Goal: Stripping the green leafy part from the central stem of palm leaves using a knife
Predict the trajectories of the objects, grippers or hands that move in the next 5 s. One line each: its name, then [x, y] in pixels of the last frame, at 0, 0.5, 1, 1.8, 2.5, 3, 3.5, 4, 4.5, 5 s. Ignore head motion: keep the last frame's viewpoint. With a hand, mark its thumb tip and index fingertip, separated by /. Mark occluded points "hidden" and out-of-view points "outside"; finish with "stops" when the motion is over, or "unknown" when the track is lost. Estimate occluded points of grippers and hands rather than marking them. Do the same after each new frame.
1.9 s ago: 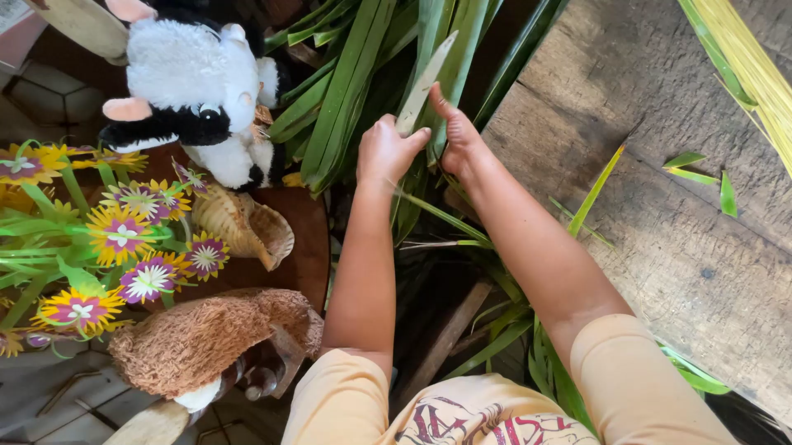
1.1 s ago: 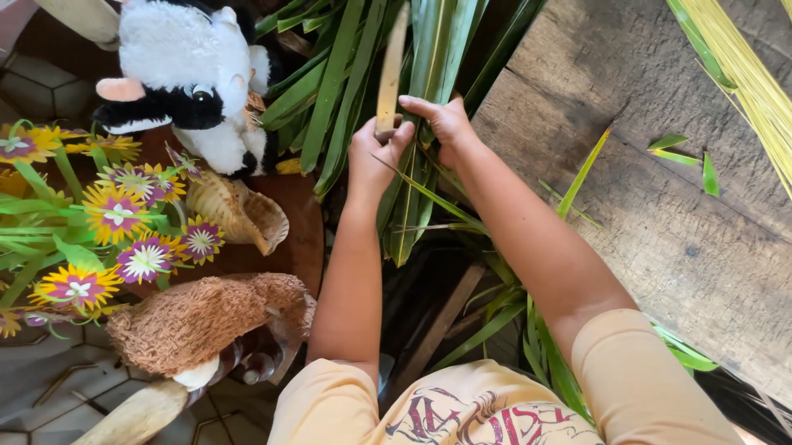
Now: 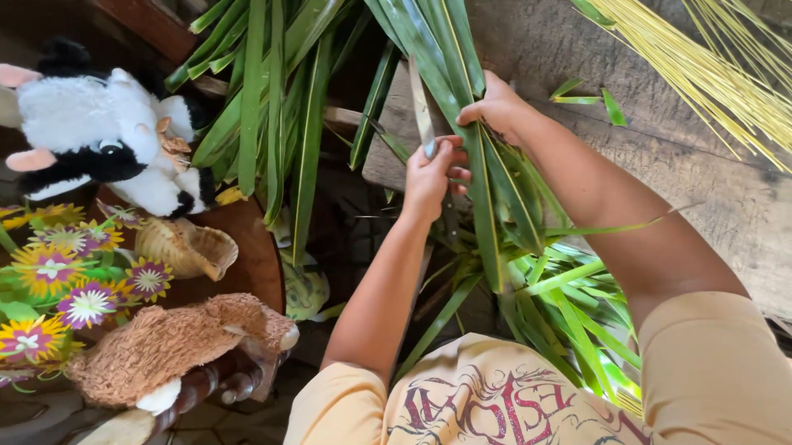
black-handled knife: [427, 138] [487, 167] [489, 179] [546, 244] [520, 231] [523, 229] [502, 208] [489, 202] [495, 199] [499, 209]
bunch of green palm leaves: [439, 56] [515, 77] [576, 113] [603, 163] stops
single palm leaf with thin midrib: hidden hidden hidden [538, 205] [527, 213] [527, 211] [514, 202] [512, 200] [518, 198] [522, 205]
left hand: [448, 145]/[457, 141] [502, 168]/[510, 178] [498, 195]/[483, 191] [540, 253]/[541, 220] [511, 238]/[515, 213] [522, 239]/[516, 212] [498, 222]/[494, 198] [488, 210]/[476, 187] [494, 208]/[488, 187] [500, 213]/[493, 191]
right hand: [465, 120]/[466, 87] [545, 139]/[551, 65] [550, 197]/[577, 167] [551, 236]/[545, 241] [541, 249]/[532, 258] [528, 244]/[519, 229] [553, 245]/[543, 239] [562, 245]/[554, 244] [563, 238]/[551, 237] [569, 241]/[556, 237]

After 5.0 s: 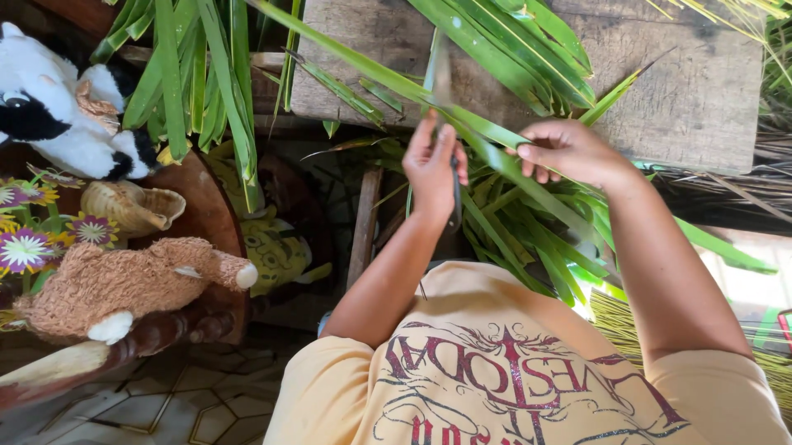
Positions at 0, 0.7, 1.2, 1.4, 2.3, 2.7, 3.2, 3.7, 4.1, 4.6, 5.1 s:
black-handled knife: [445, 127] [475, 143] [474, 146] [477, 149] [453, 149] [420, 158] [470, 153] [413, 132] [447, 135] [488, 167] [475, 159]
single palm leaf with thin midrib: [470, 120] [485, 138] [479, 137] [487, 139] [464, 147] [442, 154] [469, 135] [487, 154] [480, 149] [490, 140] [479, 141]
left hand: [445, 132]/[437, 110] [473, 152]/[466, 129] [471, 161]/[468, 130] [474, 161]/[477, 128] [454, 157]/[444, 132] [418, 154]/[404, 130] [469, 166]/[461, 134] [412, 138]/[397, 104] [447, 146]/[445, 114] [487, 173]/[481, 138] [476, 162]/[469, 136]
right hand: [524, 151]/[512, 151] [494, 147]/[490, 147] [484, 142]/[485, 149] [489, 149]/[494, 162] [463, 148]/[470, 155] [451, 171]/[455, 168] [472, 163]/[460, 140] [515, 185]/[512, 192] [504, 176]/[500, 186] [499, 151]/[503, 164] [491, 152]/[499, 163]

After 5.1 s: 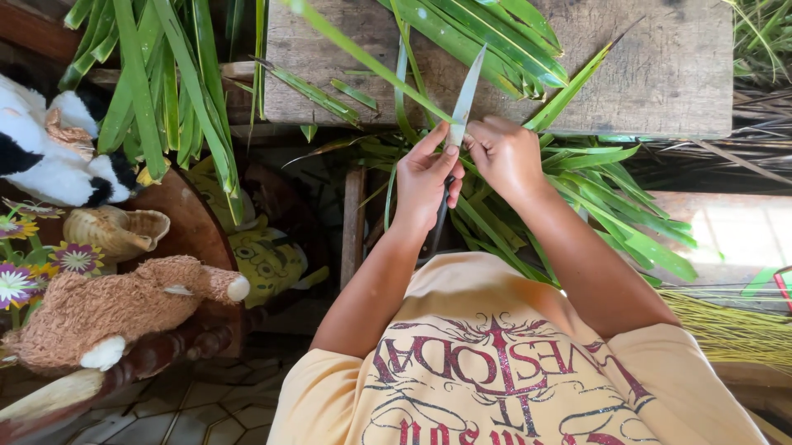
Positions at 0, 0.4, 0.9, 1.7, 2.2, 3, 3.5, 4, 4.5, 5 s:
black-handled knife: [453, 145] [410, 121] [403, 113] [379, 109] [377, 100] [459, 138] [475, 153] [461, 142] [458, 133] [418, 111]
single palm leaf with thin midrib: [455, 126] [453, 131] [453, 121] [455, 95] [461, 139] [467, 124] [478, 123] [467, 126] [465, 119] [448, 118]
left hand: [454, 148]/[445, 122] [410, 127]/[398, 105] [403, 119]/[389, 95] [384, 109]/[353, 76] [380, 103]/[362, 67] [457, 146]/[464, 126] [474, 160]/[471, 125] [463, 143]/[458, 125] [459, 136]/[453, 119] [416, 114]/[411, 98]
right hand: [468, 136]/[477, 147] [474, 144]/[474, 142] [489, 131]/[463, 118] [477, 111]/[460, 96] [495, 172]/[488, 168] [481, 160]/[478, 164] [489, 136]/[482, 137] [480, 141]/[490, 149] [481, 137]/[487, 146] [484, 150]/[466, 116]

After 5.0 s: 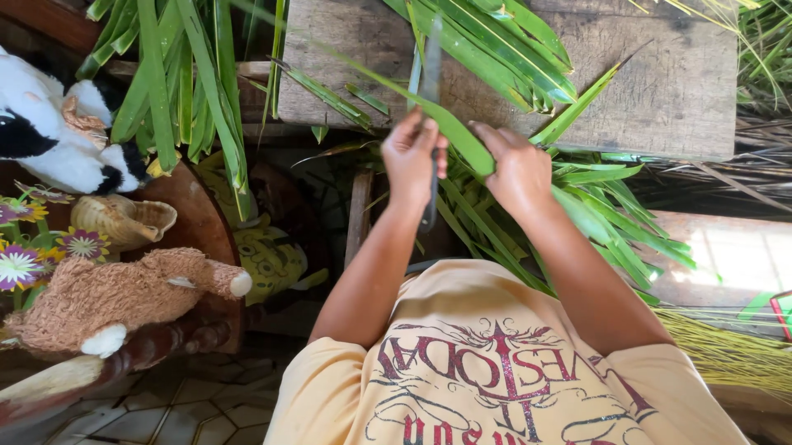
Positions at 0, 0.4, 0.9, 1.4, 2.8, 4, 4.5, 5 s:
black-handled knife: [429, 119] [390, 103] [436, 125] [431, 125] [398, 112] [439, 127] [471, 148] [444, 133]
single palm leaf with thin midrib: [458, 127] [451, 128] [444, 119] [443, 122] [455, 122] [460, 128] [475, 134] [469, 129]
left hand: [428, 122]/[423, 106] [389, 106]/[382, 91] [434, 126]/[430, 108] [430, 125]/[428, 109] [398, 118]/[387, 93] [440, 133]/[437, 110] [471, 148]/[470, 125] [445, 130]/[444, 111]
right hand: [491, 160]/[476, 126] [501, 140]/[478, 129] [465, 131]/[455, 117] [467, 136]/[455, 129] [497, 142]/[488, 145] [498, 161]/[482, 134] [489, 150]/[484, 155] [497, 149]/[492, 141]

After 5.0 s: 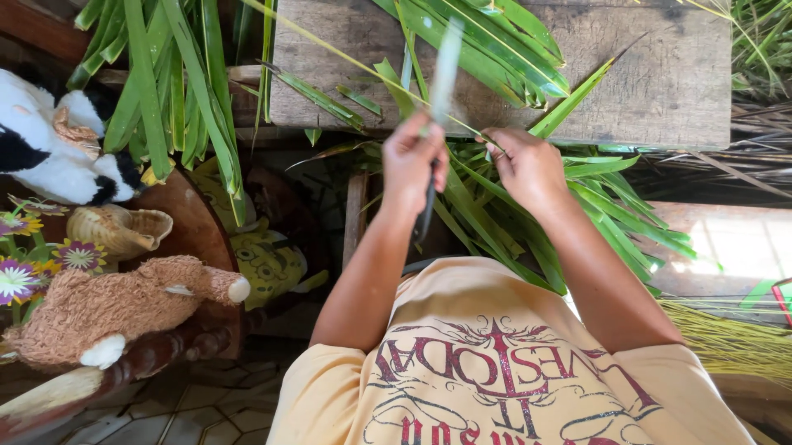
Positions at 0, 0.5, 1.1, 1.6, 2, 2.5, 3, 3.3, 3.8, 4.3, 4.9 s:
black-handled knife: [436, 130] [469, 149] [460, 139] [443, 134] [374, 120] [484, 152] [443, 128] [426, 117] [468, 146] [408, 115] [385, 109]
single palm leaf with thin midrib: [460, 125] [473, 133] [464, 131] [465, 127] [471, 113] [518, 116] [480, 123] [470, 124] [481, 118] [469, 145] [482, 148]
left hand: [436, 127]/[434, 108] [471, 149]/[467, 124] [461, 138]/[455, 118] [443, 133]/[444, 120] [371, 115]/[354, 98] [484, 163]/[487, 139] [444, 124]/[443, 136] [422, 117]/[427, 122] [467, 150]/[466, 116] [405, 116]/[394, 89] [388, 111]/[352, 78]
right hand: [489, 145]/[484, 136] [484, 147]/[476, 146] [483, 150]/[477, 145] [495, 157]/[482, 138] [508, 143]/[496, 136] [527, 116]/[526, 109] [498, 134]/[496, 126] [485, 133]/[481, 133] [486, 125]/[481, 124] [482, 155]/[476, 151] [495, 154]/[492, 154]

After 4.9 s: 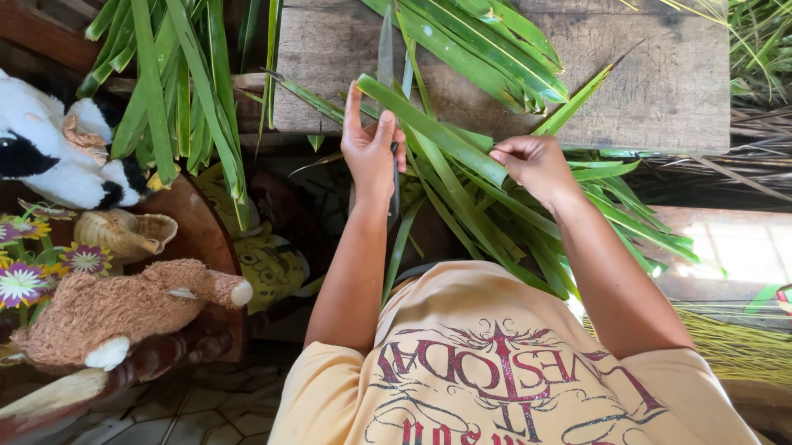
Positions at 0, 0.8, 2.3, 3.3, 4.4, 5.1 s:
black-handled knife: [387, 114] [456, 147] [425, 129] [413, 125] [520, 200] [563, 231]
single palm leaf with thin midrib: [483, 151] [483, 134] [473, 145] [487, 152] [634, 257] [574, 248]
left hand: [390, 115]/[355, 84] [455, 150]/[446, 117] [423, 129]/[414, 107] [410, 122]/[388, 94] [525, 212]/[536, 191] [568, 244]/[563, 235]
right hand: [496, 157]/[493, 157] [493, 145]/[483, 133] [492, 159]/[486, 151] [509, 166]/[497, 157] [571, 236]/[564, 231] [564, 246]/[558, 244]

